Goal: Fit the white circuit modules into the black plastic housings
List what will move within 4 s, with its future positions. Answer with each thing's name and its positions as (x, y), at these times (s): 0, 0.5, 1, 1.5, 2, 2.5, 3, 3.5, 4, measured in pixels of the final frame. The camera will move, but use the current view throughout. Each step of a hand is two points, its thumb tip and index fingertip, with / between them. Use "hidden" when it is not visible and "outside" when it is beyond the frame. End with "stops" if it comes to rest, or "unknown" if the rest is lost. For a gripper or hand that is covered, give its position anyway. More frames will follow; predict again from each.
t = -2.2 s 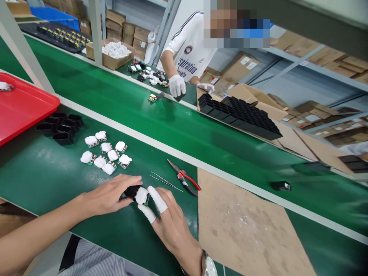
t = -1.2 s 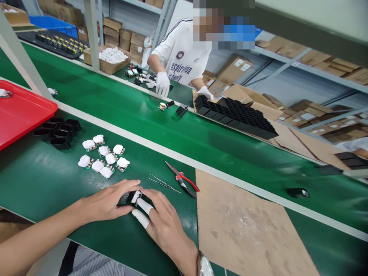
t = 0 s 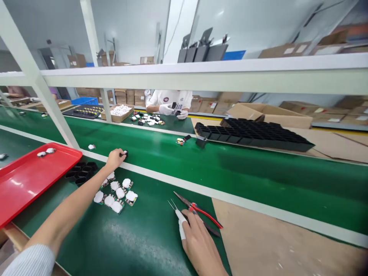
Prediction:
black plastic housing: (124, 154) (144, 167) stops
white circuit module: (125, 153) (144, 166) stops
black plastic housing: hidden (78, 177) (86, 190) (140, 218) (141, 221) (142, 225) (140, 226) (141, 225) (141, 230)
white circuit module: (132, 197) (132, 197) (142, 218) (158, 228) (157, 225) (154, 230) (148, 229) stops
left hand: (131, 153)/(129, 153) (88, 179)/(83, 178) (94, 192)/(91, 193) (145, 229)/(146, 214) (138, 227)/(148, 208) (145, 234)/(148, 209) (142, 232)/(147, 209) (143, 232)/(147, 209) (146, 238)/(148, 209)
right hand: (192, 230)/(179, 219) (142, 211)/(138, 198) (146, 228)/(141, 213) (161, 237)/(158, 227) (161, 230)/(159, 215) (160, 239)/(154, 218) (155, 238)/(147, 216) (156, 234)/(145, 215) (150, 241)/(146, 229)

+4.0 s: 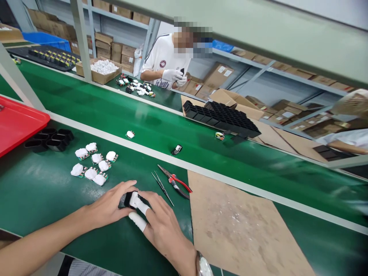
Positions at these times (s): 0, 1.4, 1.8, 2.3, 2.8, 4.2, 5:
white circuit module: (134, 200) (132, 200) (133, 200) (135, 200) (134, 200) (124, 192) (124, 192)
metal tweezers: (163, 189) (163, 189) (163, 189) (163, 189) (163, 185) (139, 202) (140, 203)
left hand: (131, 206)/(136, 181) (128, 207)/(136, 188) (127, 206)/(136, 183) (129, 207)/(137, 184) (131, 206)/(137, 185) (135, 198)/(130, 183) (136, 203)/(130, 182)
right hand: (137, 211)/(134, 200) (139, 188)/(132, 179) (137, 211)/(133, 197) (140, 212)/(140, 194) (166, 191)/(165, 180) (151, 218)/(141, 216) (155, 222)/(142, 218)

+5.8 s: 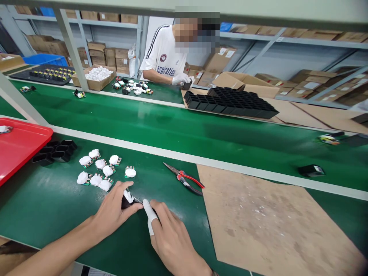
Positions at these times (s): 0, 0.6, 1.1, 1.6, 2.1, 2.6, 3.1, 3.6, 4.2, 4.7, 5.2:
black plastic housing: (127, 199) (128, 200) (127, 199) (124, 199) (127, 203) (130, 205) (130, 206) (128, 205) (124, 202) (119, 203) (118, 202)
white circuit module: (129, 195) (130, 196) (129, 195) (126, 195) (130, 200) (133, 204) (136, 207) (139, 203) (143, 192) (126, 206) (123, 205)
metal tweezers: (144, 205) (144, 206) (143, 205) (142, 203) (163, 204) (161, 203) (168, 206) stops
left hand: (138, 202)/(134, 184) (140, 203)/(134, 183) (137, 201)/(131, 182) (135, 197)/(130, 182) (137, 202)/(134, 192) (140, 211)/(137, 186) (136, 213)/(139, 186) (136, 210)/(140, 195) (137, 219)/(139, 188) (130, 207)/(136, 185) (130, 207)/(135, 185)
right hand: (162, 222)/(147, 215) (161, 222)/(147, 217) (158, 223)/(142, 205) (160, 221)/(144, 206) (176, 217)/(164, 214) (164, 209)/(156, 198) (143, 212)/(138, 206) (153, 209)/(148, 202) (151, 200)/(149, 183) (148, 213)/(139, 198) (145, 213)/(136, 194)

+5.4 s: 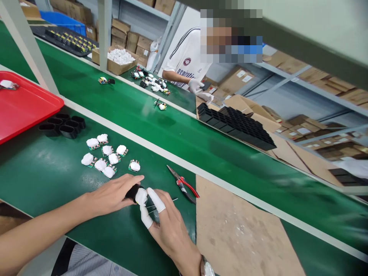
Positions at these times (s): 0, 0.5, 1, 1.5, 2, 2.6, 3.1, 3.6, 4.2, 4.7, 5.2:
black plastic housing: (133, 192) (134, 194) (139, 192) (150, 193) (162, 153) (212, 154) stops
white circuit module: (141, 196) (141, 195) (142, 192) (152, 193) (168, 151) (215, 152) stops
black plastic housing: hidden hidden hidden hidden hidden (79, 116) hidden hidden (138, 183) (137, 191) (142, 190)
white circuit module: (135, 166) (135, 166) (135, 166) (135, 166) (135, 166) (135, 166) (142, 171) (149, 183) (154, 187) (150, 194) (159, 198)
metal tweezers: (161, 205) (161, 205) (161, 205) (161, 205) (167, 190) (171, 194) (173, 198) stops
left hand: (134, 199)/(144, 178) (134, 201)/(145, 177) (135, 196)/(137, 200) (137, 197)/(143, 200) (142, 150)/(139, 151) (98, 118)/(90, 114) unknown
right hand: (148, 206)/(148, 188) (144, 207)/(142, 193) (147, 202)/(140, 191) (148, 202)/(141, 192) (184, 202)/(172, 196) (146, 179)/(148, 174) (146, 186)/(147, 176) (156, 196)/(155, 188) (164, 195)/(167, 183) (155, 203)/(156, 191) (165, 212)/(169, 199)

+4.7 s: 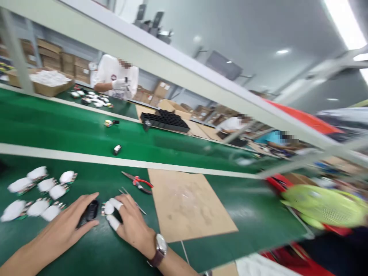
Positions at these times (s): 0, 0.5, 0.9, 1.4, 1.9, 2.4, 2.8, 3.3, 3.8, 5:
white circuit module: (108, 208) (112, 208) (103, 212) (100, 211) (99, 212) (97, 211) (98, 208) (99, 212) stops
metal tweezers: (133, 201) (133, 201) (133, 201) (133, 201) (133, 201) (133, 201) (131, 197) (116, 209) stops
left hand: (94, 218)/(97, 195) (98, 214)/(101, 192) (94, 216)/(99, 191) (92, 215)/(99, 191) (94, 218)/(102, 194) (93, 220)/(100, 192) (95, 216)/(101, 197) (103, 225)/(103, 203) (103, 226)/(104, 205) (94, 221)/(103, 192)
right hand: (111, 215)/(109, 202) (116, 218)/(113, 204) (110, 219)/(105, 201) (107, 217)/(100, 196) (107, 217)/(98, 198) (99, 223)/(95, 214) (131, 199)/(127, 191) (126, 216)/(119, 221) (123, 214)/(116, 222) (113, 207)/(111, 218)

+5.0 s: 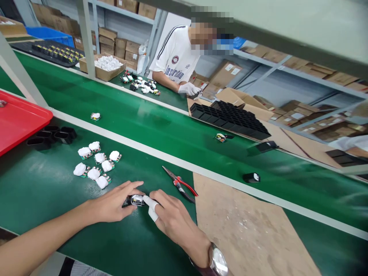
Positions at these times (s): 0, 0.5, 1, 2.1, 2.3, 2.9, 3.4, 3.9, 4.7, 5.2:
black plastic housing: (134, 201) (132, 200) (133, 200) (133, 199) (134, 200) (135, 202) (152, 208) (143, 126) (157, 136) (157, 136)
white circuit module: (138, 199) (136, 198) (136, 198) (136, 198) (137, 198) (139, 200) (155, 207) (145, 124) (158, 133) (158, 133)
metal tweezers: (155, 202) (154, 201) (155, 201) (157, 200) (156, 201) (162, 193) (165, 195) (169, 193) (167, 201) (163, 196)
left hand: (133, 206)/(144, 182) (132, 205)/(144, 181) (133, 206)/(144, 181) (133, 206)/(144, 182) (133, 206)/(144, 182) (135, 210)/(138, 194) (136, 205)/(143, 204) (135, 127)/(132, 127) (163, 186)/(161, 191) (102, 114)/(99, 100)
right hand: (155, 203)/(151, 213) (158, 205)/(154, 214) (159, 205)/(155, 214) (163, 204)/(158, 213) (159, 204)/(155, 212) (168, 198)/(160, 192) (161, 195)/(159, 184) (179, 204)/(168, 197) (174, 208)/(168, 196) (177, 176)/(177, 168)

